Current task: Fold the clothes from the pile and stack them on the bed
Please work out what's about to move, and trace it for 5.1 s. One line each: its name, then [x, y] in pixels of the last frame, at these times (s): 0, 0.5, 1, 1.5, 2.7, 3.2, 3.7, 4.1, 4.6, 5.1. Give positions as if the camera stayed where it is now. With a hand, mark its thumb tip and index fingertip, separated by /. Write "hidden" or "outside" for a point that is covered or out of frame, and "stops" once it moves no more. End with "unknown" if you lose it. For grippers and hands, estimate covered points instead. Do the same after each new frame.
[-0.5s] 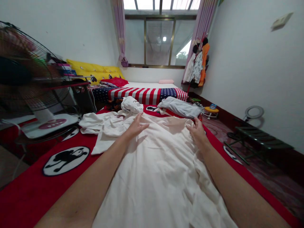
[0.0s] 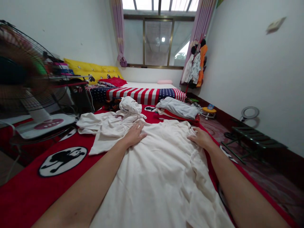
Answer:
white long-sleeved shirt with yellow and pink decoration: [159, 170] [160, 169] [159, 166] [157, 161] [157, 169] [164, 172] [164, 170] [167, 167] [159, 161] [155, 159]
left hand: [146, 134]/[143, 125] [149, 138]/[147, 129] [150, 139]/[148, 129] [147, 134]/[143, 126] [102, 182]/[117, 177] [96, 199]/[98, 207] [109, 190]/[112, 187] [144, 146]/[141, 135] [136, 126]/[135, 126] [130, 125]/[130, 127]
right hand: [188, 136]/[192, 130] [217, 129]/[222, 123] [170, 127]/[172, 122] [175, 120]/[177, 119] [213, 191]/[194, 190] unknown

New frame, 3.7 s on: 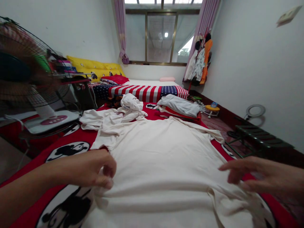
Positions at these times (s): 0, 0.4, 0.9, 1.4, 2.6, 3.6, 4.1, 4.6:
white long-sleeved shirt with yellow and pink decoration: [164, 166] [167, 163] [159, 157] [155, 155] [159, 159] [155, 163] stops
left hand: [110, 182]/[113, 180] [144, 143]/[142, 132] [137, 122]/[136, 123] [131, 122]/[131, 124] [143, 137]/[145, 129] [105, 125]/[100, 125] [104, 142]/[94, 143] [107, 121]/[105, 121]
right hand: [233, 174]/[222, 167] [192, 148]/[190, 137] [179, 125]/[177, 121] [175, 122]/[175, 122] [173, 131]/[174, 125] [176, 134]/[176, 129] stops

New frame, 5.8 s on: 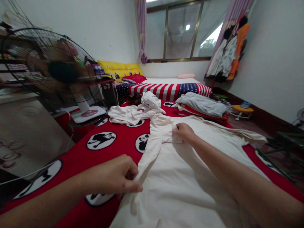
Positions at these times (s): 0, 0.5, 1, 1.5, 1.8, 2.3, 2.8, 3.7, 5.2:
white long-sleeved shirt with yellow and pink decoration: [183, 165] [192, 164] [192, 158] [189, 151] [184, 148] [184, 144] [189, 154] [196, 162] [194, 168]
left hand: [142, 191]/[125, 188] outside/[170, 216] [175, 136]/[172, 125] [176, 137]/[176, 127] [177, 137]/[177, 129] [176, 137]/[177, 128] [177, 138]/[178, 128] [183, 145]/[183, 136] [181, 136]/[183, 130]
right hand: [174, 131]/[175, 132] [187, 127]/[188, 123] [194, 130]/[194, 123] [183, 123]/[184, 124] [176, 117]/[174, 115] [159, 112]/[159, 114] [182, 119]/[189, 121] [245, 137]/[248, 138] outside

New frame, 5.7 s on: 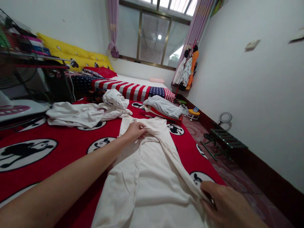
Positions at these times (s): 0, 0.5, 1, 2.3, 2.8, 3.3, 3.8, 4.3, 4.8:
white long-sleeved shirt with yellow and pink decoration: [150, 165] [143, 158] [146, 152] [143, 165] [142, 164] [146, 133] [146, 132] [141, 163] [137, 162]
left hand: [148, 130]/[148, 130] [141, 124]/[142, 125] [144, 124]/[146, 119] [120, 157]/[125, 158] [104, 218]/[113, 227] [130, 121]/[128, 124] [128, 136]/[127, 126] [112, 152]/[111, 150] [123, 135]/[118, 132]
right hand: [204, 199]/[207, 204] [165, 218]/[163, 220] [163, 118]/[163, 118] [169, 163]/[161, 161] [177, 223]/[161, 216] unknown

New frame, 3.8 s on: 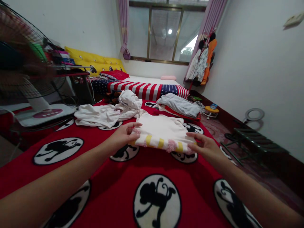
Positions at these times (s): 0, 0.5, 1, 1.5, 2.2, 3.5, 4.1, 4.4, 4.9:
white long-sleeved shirt with yellow and pink decoration: [162, 133] [159, 166] [153, 164] [153, 166] [154, 166] [159, 168] [159, 164] stops
left hand: [145, 137]/[143, 127] [131, 153]/[129, 151] [139, 136]/[134, 133] [138, 140]/[136, 138] [147, 135]/[149, 128] [167, 143]/[171, 140] [175, 130]/[171, 128] [171, 122]/[170, 116] [164, 124]/[164, 120]
right hand: [186, 145]/[185, 136] [187, 158]/[184, 154] [144, 134]/[144, 126] [151, 135]/[151, 128] [149, 123]/[151, 111] [183, 134]/[186, 138] [180, 126]/[183, 129] [181, 140]/[183, 143] [182, 138]/[184, 140]

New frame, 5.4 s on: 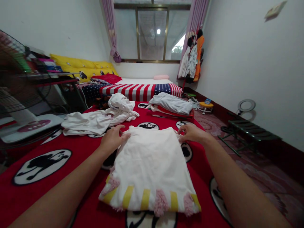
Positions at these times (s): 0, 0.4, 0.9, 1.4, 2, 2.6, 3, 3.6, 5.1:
left hand: [130, 134]/[126, 128] [130, 133]/[128, 127] [135, 132]/[137, 128] [135, 133]/[137, 133] [137, 134]/[138, 133] [139, 141]/[137, 140] [137, 141]/[136, 141] [129, 131]/[125, 126] [127, 134]/[128, 131]
right hand: [180, 139]/[178, 137] [175, 130]/[173, 129] [158, 135]/[153, 130] [151, 139]/[143, 140] [146, 145]/[140, 142] [145, 138]/[144, 133] [147, 134]/[149, 136] [162, 126]/[161, 123] [137, 202]/[130, 198]

